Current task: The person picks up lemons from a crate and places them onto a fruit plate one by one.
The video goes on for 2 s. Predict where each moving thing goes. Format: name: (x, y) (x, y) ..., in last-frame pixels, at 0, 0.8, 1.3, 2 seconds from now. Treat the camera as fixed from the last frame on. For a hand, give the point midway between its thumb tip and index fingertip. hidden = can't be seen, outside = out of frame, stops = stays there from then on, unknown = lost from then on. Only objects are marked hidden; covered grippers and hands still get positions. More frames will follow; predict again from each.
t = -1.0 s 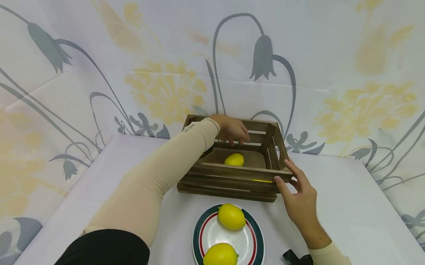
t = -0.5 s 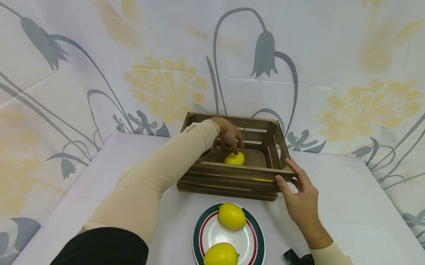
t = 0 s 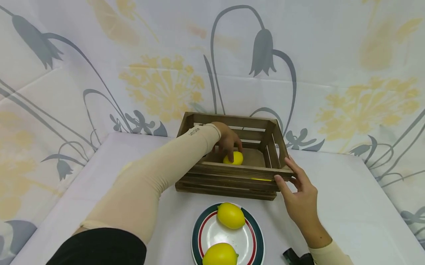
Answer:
yellow lemon: (233, 158) (233, 158) (235, 154) (241, 140)
left hand: (240, 156) (241, 158) (242, 154) (248, 141)

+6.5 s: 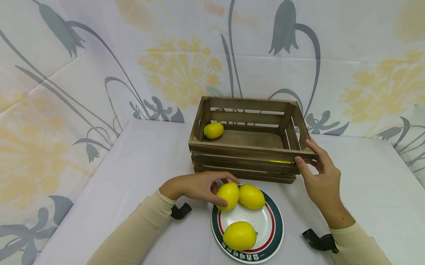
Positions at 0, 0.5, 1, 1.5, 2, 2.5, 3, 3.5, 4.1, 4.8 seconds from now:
yellow lemon: (227, 197) (229, 198) (229, 198) (229, 197) (229, 197) (231, 204) (227, 217) stops
left hand: (236, 193) (235, 194) (236, 195) (236, 194) (235, 193) (235, 184) (234, 173) (234, 152) (259, 121) (270, 87)

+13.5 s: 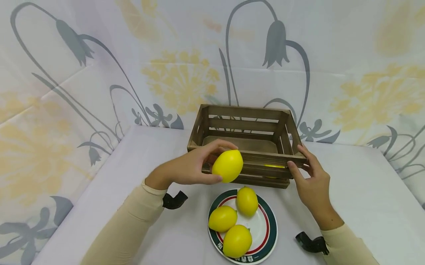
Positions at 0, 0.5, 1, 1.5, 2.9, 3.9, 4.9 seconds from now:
yellow lemon: (227, 166) (232, 180) (232, 189) (231, 192) (233, 195) (235, 198) (244, 203)
left hand: (232, 164) (235, 176) (236, 187) (237, 191) (240, 196) (241, 198) (245, 200)

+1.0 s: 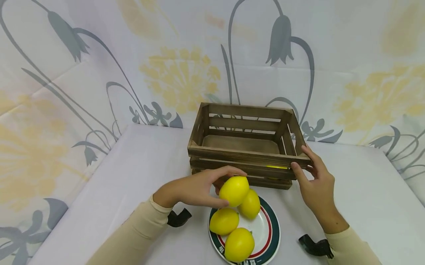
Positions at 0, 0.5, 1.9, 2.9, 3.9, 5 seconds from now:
yellow lemon: (234, 191) (233, 194) (235, 197) (237, 199) (247, 205) (229, 208)
left hand: (239, 189) (239, 193) (242, 198) (243, 200) (247, 202) (258, 184)

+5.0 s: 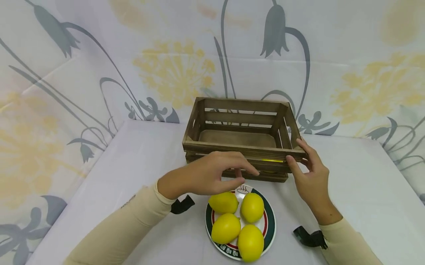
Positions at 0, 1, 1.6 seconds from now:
left hand: (252, 179) (282, 128) (284, 113)

